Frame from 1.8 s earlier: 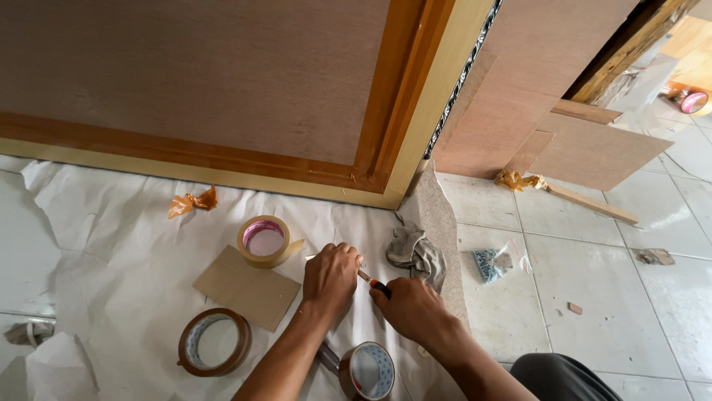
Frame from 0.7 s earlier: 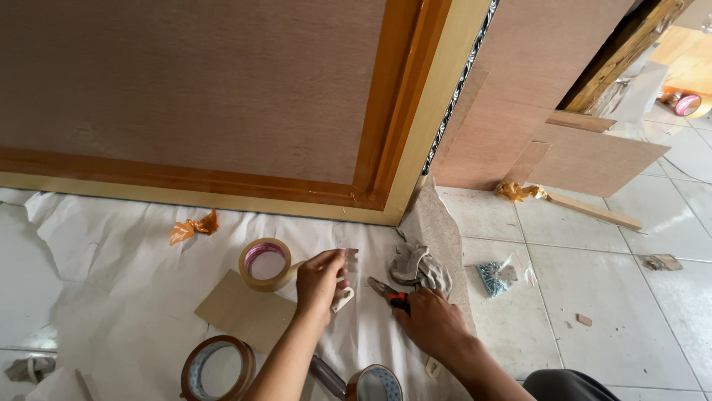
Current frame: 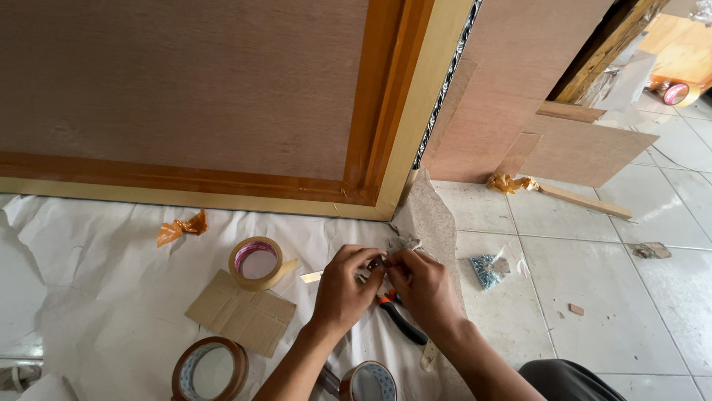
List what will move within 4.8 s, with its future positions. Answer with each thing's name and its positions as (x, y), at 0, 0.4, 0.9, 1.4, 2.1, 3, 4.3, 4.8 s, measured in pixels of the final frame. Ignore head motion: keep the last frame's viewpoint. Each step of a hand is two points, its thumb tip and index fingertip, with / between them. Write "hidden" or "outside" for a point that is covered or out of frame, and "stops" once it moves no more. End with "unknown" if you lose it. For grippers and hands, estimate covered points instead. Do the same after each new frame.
pliers with black and orange handles: (393, 310) (393, 310) (386, 300) (374, 284) (374, 281) (373, 283) (350, 295) (375, 301)
small metal keyhole hanger plate: (375, 263) (377, 264) (353, 257) (340, 249) (344, 248) (346, 248) (323, 266) hidden
left hand: (381, 268)/(386, 253) (377, 267)/(380, 260) (349, 254)/(352, 249) (332, 245)/(332, 247) (335, 254)/(339, 240) (337, 252)/(359, 246) (270, 224)/(320, 228) (326, 246)/(326, 246)
right hand: (392, 270)/(389, 265) (386, 268)/(384, 261) (394, 326)/(401, 313) (378, 291)/(375, 291) (374, 289)/(394, 308) (370, 289)/(392, 311) (346, 298)/(354, 331) (370, 292)/(379, 312)

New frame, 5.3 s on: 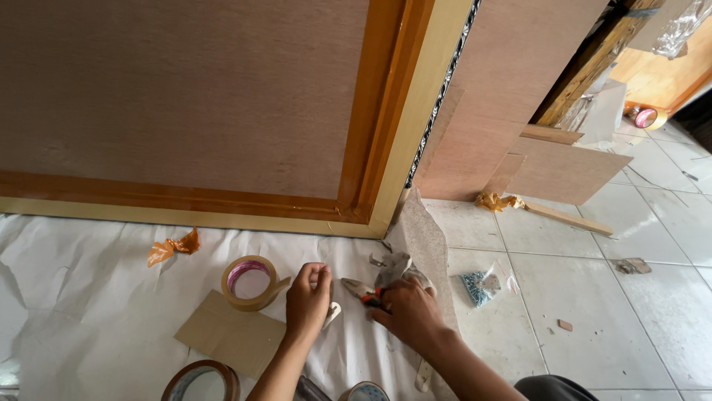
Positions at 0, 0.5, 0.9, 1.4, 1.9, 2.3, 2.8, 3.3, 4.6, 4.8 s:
pliers with black and orange handles: (372, 297) (374, 317) (374, 317) (371, 308) (368, 297) (362, 301) (365, 299) (364, 310) (381, 322) (383, 323)
small metal keyhole hanger plate: hidden hidden (352, 283) (335, 277) (328, 272) (331, 272) (337, 274) (330, 285) (345, 273) (341, 270)
left hand: (325, 269)/(330, 273) (354, 275)/(354, 271) (356, 286)/(349, 276) (334, 279)/(333, 277) (324, 272)/(324, 270) (328, 270)/(329, 270) (336, 270)/(333, 272) (328, 273)/(329, 274) (338, 278)/(338, 273) (334, 276)/(332, 270)
right hand: (368, 315)/(381, 312) (363, 286)/(359, 283) (373, 289)/(370, 268) (382, 330)/(381, 319) (368, 303)/(377, 329) (365, 310)/(383, 325) (369, 307)/(390, 328) (369, 319)/(396, 336) (384, 334)/(386, 318) (399, 347)/(401, 333)

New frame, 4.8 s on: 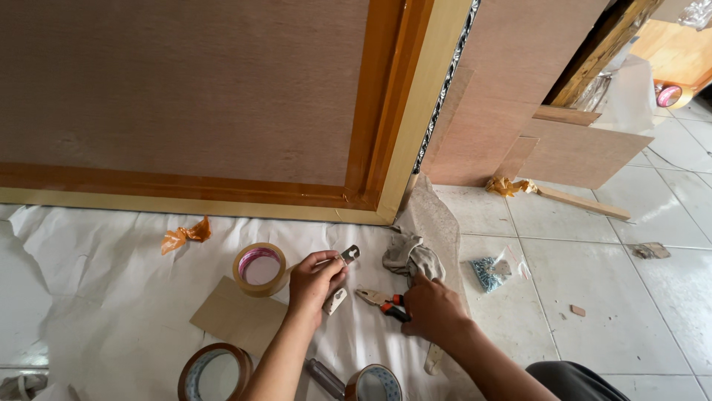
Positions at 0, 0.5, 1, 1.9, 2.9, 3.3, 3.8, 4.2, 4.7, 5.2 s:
pliers with black and orange handles: (390, 307) (398, 284) (376, 280) (372, 300) (391, 300) (389, 300) (384, 294) (376, 292) (380, 285) (376, 290)
small metal keyhole hanger plate: (348, 256) (343, 252) (343, 245) (331, 258) (338, 259) (341, 259) (345, 250) (327, 250) (334, 246) (336, 253)
left hand: (341, 261)/(339, 256) (336, 260)/(334, 253) (339, 259)/(335, 249) (330, 258)/(335, 255) (338, 259)/(337, 263) (340, 259)/(330, 272) (335, 254)/(335, 261) (327, 255)/(330, 244) (328, 259)/(334, 249) (333, 261)/(341, 250)
right hand: (407, 331)/(409, 318) (402, 286)/(393, 287) (382, 298)/(400, 299) (382, 303)/(360, 303) (383, 289)/(387, 302) (382, 281)/(380, 294) (376, 271)/(374, 286) (374, 293)/(372, 297) (375, 295)/(391, 301) (371, 299)/(388, 304)

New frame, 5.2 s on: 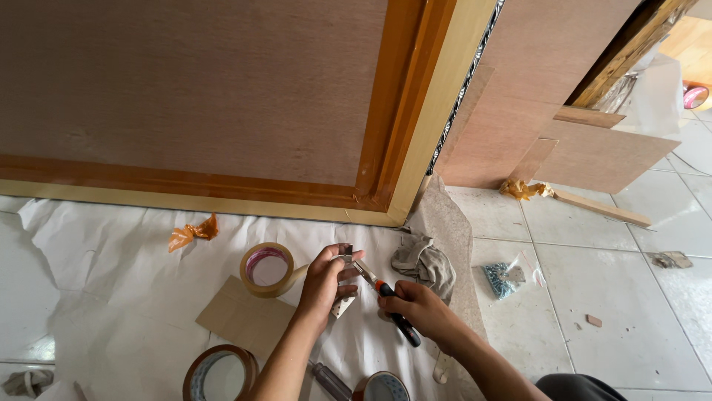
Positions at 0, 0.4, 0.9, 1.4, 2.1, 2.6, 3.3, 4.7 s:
pliers with black and orange handles: (386, 293) (378, 294) (371, 293) (380, 283) (384, 287) (377, 292) (374, 297) (385, 298)
left hand: (342, 261)/(351, 250) (343, 252)/(346, 245) (343, 252)/(339, 253) (346, 252)/(345, 254) (361, 257)/(352, 247) (349, 248)/(338, 271) (346, 245)/(332, 274) (325, 244)/(343, 244)
right hand: (380, 302)/(398, 308) (374, 306)/(394, 313) (368, 307)/(390, 317) (375, 295)/(401, 303) (389, 306)/(384, 295) (384, 313)/(378, 309) (382, 323)/(375, 316) (394, 326)/(384, 312)

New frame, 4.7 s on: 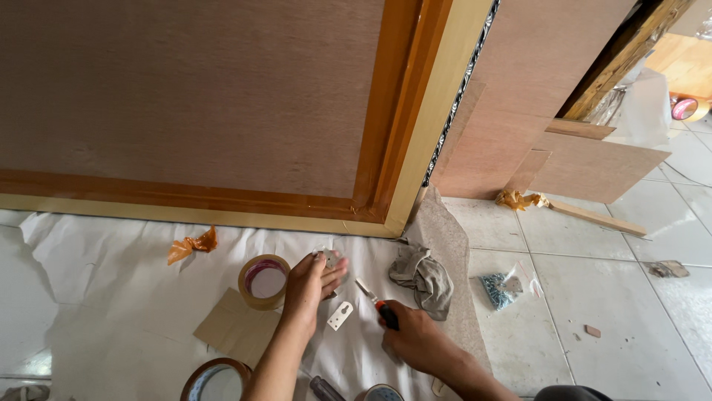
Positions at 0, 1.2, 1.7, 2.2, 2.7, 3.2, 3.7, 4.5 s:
small metal keyhole hanger plate: (329, 260) (345, 285) (372, 289) stops
left hand: (322, 256)/(340, 255) (337, 293)/(346, 290) (362, 300)/(367, 290) (361, 298)/(367, 286) (360, 300)/(363, 288) (361, 299)/(364, 291) (362, 300)/(364, 291) (353, 300)/(362, 290)
right hand: (392, 337)/(382, 323) (388, 303)/(382, 285) (382, 290)/(379, 286) stops

